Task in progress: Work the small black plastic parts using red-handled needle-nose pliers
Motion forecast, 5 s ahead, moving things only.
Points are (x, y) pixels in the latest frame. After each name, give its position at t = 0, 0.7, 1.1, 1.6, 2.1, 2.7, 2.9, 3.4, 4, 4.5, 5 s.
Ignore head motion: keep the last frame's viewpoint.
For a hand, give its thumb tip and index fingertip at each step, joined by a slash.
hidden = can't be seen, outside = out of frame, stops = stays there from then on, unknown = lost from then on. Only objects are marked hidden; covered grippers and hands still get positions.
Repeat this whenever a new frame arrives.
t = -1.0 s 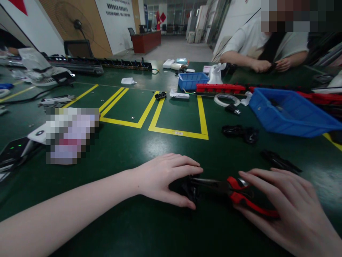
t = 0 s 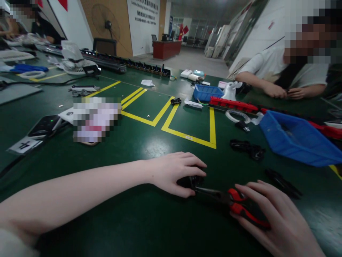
red-handled needle-nose pliers: (233, 200) (234, 201) (234, 202) (235, 204) (232, 207) (230, 208) (230, 208) (231, 209) (232, 207) (231, 209) (234, 206)
small black plastic part: (190, 182) (191, 186) (193, 191) (196, 195) (195, 193) (191, 195) (191, 195) (192, 196) (191, 194) (191, 194) (192, 189)
left hand: (194, 194)/(207, 176) (195, 203)/(199, 189) (198, 210)/(201, 196) (200, 217)/(215, 193) (199, 221)/(219, 177) (196, 226)/(198, 186) (196, 226)/(197, 186) (198, 228)/(192, 187) (198, 225)/(192, 187) (197, 227)/(192, 188) (200, 220)/(193, 183)
right hand: (241, 209)/(237, 185) (236, 211)/(239, 190) (233, 212)/(235, 190) (235, 215)/(236, 193) (234, 216)/(235, 196) (231, 217)/(230, 196) (233, 217)/(232, 195) (233, 218)/(232, 196) (235, 217)/(233, 194) (235, 218)/(231, 197) (235, 215)/(236, 195)

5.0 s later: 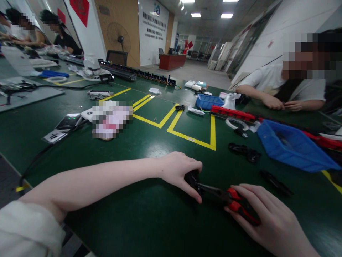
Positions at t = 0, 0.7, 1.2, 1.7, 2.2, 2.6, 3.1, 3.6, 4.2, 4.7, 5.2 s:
red-handled needle-nose pliers: (230, 198) (233, 192) (232, 190) (234, 192) (235, 195) (234, 193) (233, 195) (233, 195) (234, 196) stops
small black plastic part: (193, 181) (194, 172) (194, 175) (195, 178) (195, 179) (195, 180) (194, 179) (195, 180) stops
left hand: (200, 205)/(195, 176) (202, 193)/(201, 167) (201, 185)/(201, 173) (202, 195)/(194, 174) (203, 194)/(194, 173) (201, 196)/(196, 174) (201, 196)/(199, 175) (202, 196)/(199, 176) (202, 197)/(196, 178) stops
right hand: (232, 206)/(232, 188) (232, 201)/(235, 185) (231, 200)/(233, 182) (233, 200)/(235, 182) (235, 202)/(236, 184) (233, 201)/(234, 183) (233, 203)/(232, 186) (232, 204)/(232, 186) (235, 203)/(234, 186) stops

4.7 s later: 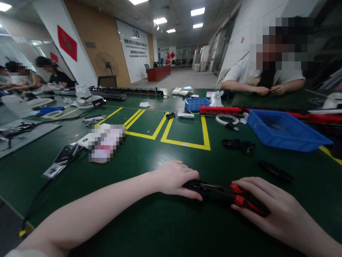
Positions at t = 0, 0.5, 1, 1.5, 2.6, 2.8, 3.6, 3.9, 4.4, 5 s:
red-handled needle-nose pliers: (235, 195) (235, 196) (232, 196) (232, 197) (227, 186) (228, 187) (228, 187) (227, 187) (229, 186) (239, 188)
small black plastic part: (194, 187) (193, 188) (191, 187) (192, 188) (188, 179) (188, 180) (196, 181) (195, 181) (194, 179) (190, 178)
left hand: (203, 203)/(194, 183) (202, 203)/(193, 186) (201, 203)/(193, 187) (204, 204)/(194, 189) (195, 183)/(201, 185) (195, 183)/(199, 184) (195, 180)/(198, 183) (194, 179)/(196, 181) (193, 178)/(193, 180) (193, 186)/(197, 172)
right hand: (237, 204)/(232, 184) (238, 206)/(232, 186) (234, 207)/(226, 184) (238, 214)/(228, 185) (232, 199)/(229, 174) (236, 200)/(229, 174) (236, 199)/(228, 175) (234, 199)/(230, 176) (239, 194)/(235, 175) (248, 189)/(235, 177)

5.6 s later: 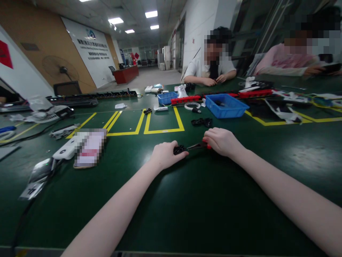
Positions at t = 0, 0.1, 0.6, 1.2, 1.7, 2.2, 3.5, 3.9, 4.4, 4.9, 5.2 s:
red-handled needle-nose pliers: (204, 144) (210, 150) (210, 151) (203, 142) (199, 146) (195, 150) (197, 143) (197, 144) (197, 144) (198, 142) (199, 141)
small black plastic part: (180, 150) (179, 151) (179, 157) (180, 155) (178, 154) (176, 151) (177, 151) (176, 151) (172, 149) (173, 144) (175, 143)
left hand: (188, 152)/(176, 151) (187, 153)/(176, 152) (183, 156)/(180, 155) (186, 159)/(181, 154) (185, 158)/(182, 151) (182, 153)/(179, 150) (182, 155)/(178, 150) (182, 155)/(180, 147) (178, 156)/(175, 143) (174, 148)/(172, 137) (173, 146)/(176, 137)
right hand: (203, 136)/(207, 141) (206, 134)/(209, 140) (208, 144)/(210, 144) (201, 145)/(202, 139) (198, 149)/(199, 146) (194, 157)/(192, 145) (203, 145)/(199, 138) (201, 146)/(198, 140) (201, 147)/(199, 141) stops

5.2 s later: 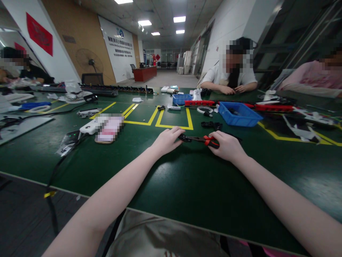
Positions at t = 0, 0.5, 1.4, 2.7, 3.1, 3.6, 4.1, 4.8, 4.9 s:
small black plastic part: (184, 138) (184, 148) (181, 145) stops
left hand: (181, 140)/(186, 132) (190, 156)/(193, 141) (189, 150)/(183, 142) (186, 148)/(187, 142) (187, 148)/(188, 143) (187, 149)/(187, 143) (189, 149)/(186, 141) (192, 149)/(186, 148) (191, 151)/(186, 148)

